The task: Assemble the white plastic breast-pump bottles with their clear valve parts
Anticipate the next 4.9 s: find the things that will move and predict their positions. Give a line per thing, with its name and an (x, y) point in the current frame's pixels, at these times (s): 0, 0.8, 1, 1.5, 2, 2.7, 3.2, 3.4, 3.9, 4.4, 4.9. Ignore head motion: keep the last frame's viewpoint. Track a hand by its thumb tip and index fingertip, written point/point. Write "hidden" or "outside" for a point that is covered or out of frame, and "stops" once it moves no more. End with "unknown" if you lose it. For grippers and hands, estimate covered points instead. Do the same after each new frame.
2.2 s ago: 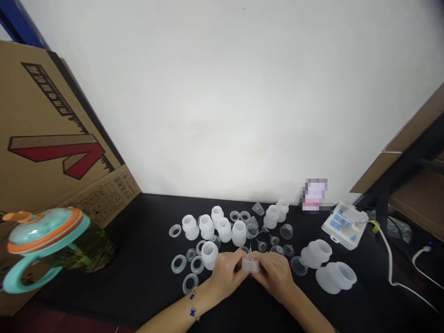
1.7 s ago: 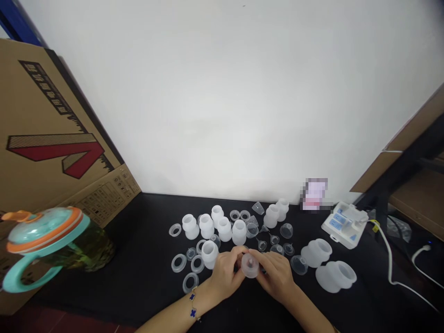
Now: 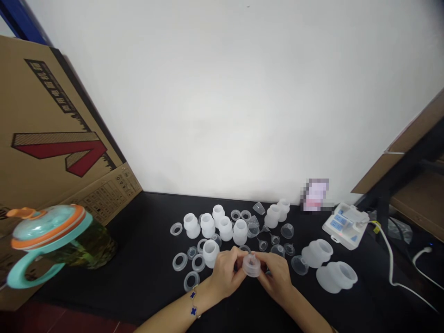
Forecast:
translucent collar ring with clear silicone teat: (252, 265) (252, 265) (252, 266) (251, 267) (252, 256) (251, 256) (250, 255) (251, 251) (251, 251) stops
left hand: (250, 262)/(248, 259) (250, 263)/(248, 259) (251, 264)/(248, 261) (250, 265)/(248, 260) (248, 262)/(249, 263) (249, 261)/(247, 253) (245, 254)/(245, 256) (250, 257)/(249, 254) (249, 254)/(245, 261) (248, 255)/(246, 262) (248, 261)/(248, 262)
right hand: (255, 263)/(251, 255) (256, 265)/(251, 255) (256, 265)/(251, 253) (254, 267)/(253, 255) (255, 261)/(254, 263) (253, 259)/(253, 270) (253, 256)/(251, 262) (255, 252)/(250, 255) (254, 255)/(250, 251) (250, 256)/(247, 254) (253, 259)/(247, 254)

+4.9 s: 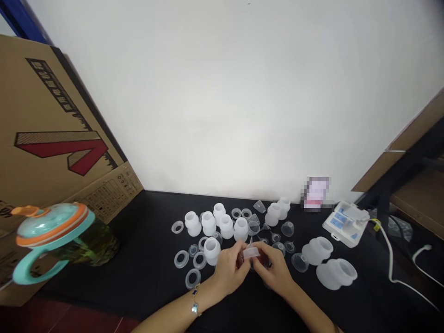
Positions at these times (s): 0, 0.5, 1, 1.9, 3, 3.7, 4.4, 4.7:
right hand: (254, 256)/(248, 251) (253, 256)/(248, 255) (251, 255)/(250, 258) (252, 254)/(255, 261) (251, 255)/(250, 258) (251, 253)/(254, 261) stops

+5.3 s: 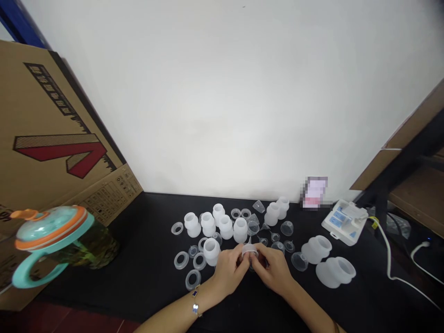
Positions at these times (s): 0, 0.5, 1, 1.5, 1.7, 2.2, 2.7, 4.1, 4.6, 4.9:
right hand: (250, 254)/(251, 258) (251, 254)/(252, 259) (251, 253)/(252, 260) (252, 250)/(250, 253) (253, 250)/(252, 242) (252, 252)/(252, 256) (251, 253)/(252, 258) stops

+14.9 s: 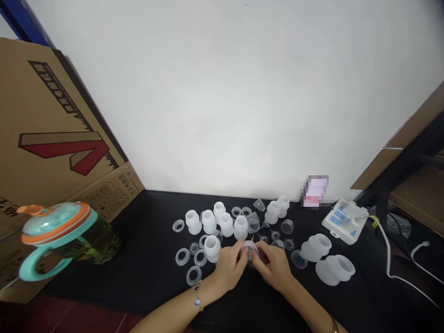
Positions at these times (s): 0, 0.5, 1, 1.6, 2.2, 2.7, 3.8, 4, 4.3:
left hand: (247, 247)/(245, 258) (247, 247)/(244, 261) (247, 246)/(246, 259) (250, 249)/(255, 240) (250, 246)/(257, 244) stops
right hand: (253, 251)/(256, 259) (253, 252)/(258, 262) (253, 249)/(252, 245) (255, 248)/(251, 241) stops

